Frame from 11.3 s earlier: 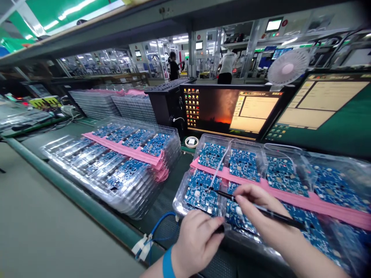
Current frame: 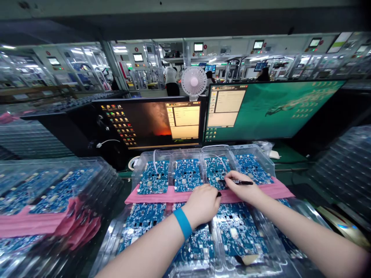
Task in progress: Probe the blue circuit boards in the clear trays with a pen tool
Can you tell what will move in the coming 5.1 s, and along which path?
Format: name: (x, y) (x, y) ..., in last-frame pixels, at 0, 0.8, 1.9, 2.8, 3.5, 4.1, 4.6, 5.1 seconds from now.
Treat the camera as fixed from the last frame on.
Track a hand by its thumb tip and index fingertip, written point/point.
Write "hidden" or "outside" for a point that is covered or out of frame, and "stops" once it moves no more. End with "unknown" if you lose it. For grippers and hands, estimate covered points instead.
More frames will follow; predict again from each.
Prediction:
black marker pen: (238, 182) (252, 186) (232, 186) (228, 184) (229, 185) stops
white test cable: (217, 156) (217, 156) (215, 154) (246, 135) (232, 146) stops
left hand: (220, 197)/(217, 200) (219, 192)/(218, 191) (217, 197)/(216, 196) stops
right hand: (227, 179)/(226, 183) (242, 178)/(239, 185) (226, 175)/(227, 173) (260, 158)/(262, 162) (260, 165)/(263, 168) stops

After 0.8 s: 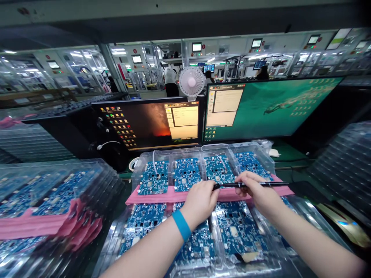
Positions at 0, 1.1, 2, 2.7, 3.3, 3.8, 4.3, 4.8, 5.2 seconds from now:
black marker pen: (250, 185) (231, 184) (227, 183) (228, 184) stops
white test cable: (217, 154) (214, 153) (244, 134) (231, 145) (232, 144) (230, 147) stops
left hand: (218, 191)/(217, 190) (216, 196)/(215, 196) (216, 195)/(214, 197) (217, 195)/(216, 196) (217, 195)/(215, 198) (217, 195)/(215, 198) (217, 196)/(216, 196) stops
right hand: (240, 177)/(237, 184) (225, 174)/(226, 172) (258, 156)/(261, 161) (259, 163)/(262, 166) stops

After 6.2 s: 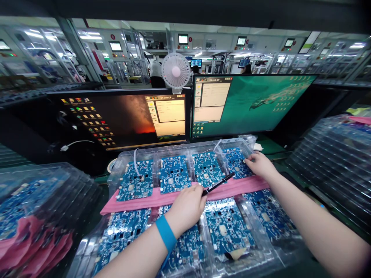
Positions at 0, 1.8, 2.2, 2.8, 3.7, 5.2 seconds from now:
black marker pen: (218, 184) hidden hidden (238, 208) (177, 184) (183, 186)
left hand: (206, 197)/(206, 194) (204, 197)/(203, 198) (204, 197)/(204, 196) (217, 215)/(208, 208) (150, 211)/(150, 210) (157, 207)/(159, 201)

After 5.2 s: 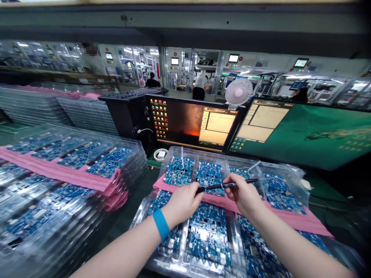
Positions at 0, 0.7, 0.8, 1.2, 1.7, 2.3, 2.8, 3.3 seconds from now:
black marker pen: (227, 185) (236, 208) (238, 207) (275, 224) (278, 228) (274, 224) (288, 230) (290, 231)
white test cable: (182, 157) (182, 157) (182, 157) (181, 155) (182, 154) (180, 152) (206, 154) (206, 155)
left hand: (201, 194)/(201, 191) (216, 217)/(223, 214) (217, 211)/(225, 206) (184, 168)/(180, 171) (184, 170)/(181, 172) (186, 164)/(183, 168) (216, 172)/(213, 175) (216, 174)/(212, 176)
right hand: (230, 174)/(226, 183) (222, 196)/(206, 194) (226, 199)/(212, 194) (261, 210)/(245, 203) (261, 213)/(244, 210) (259, 213)/(244, 209) (270, 218)/(252, 209) (270, 218)/(252, 206)

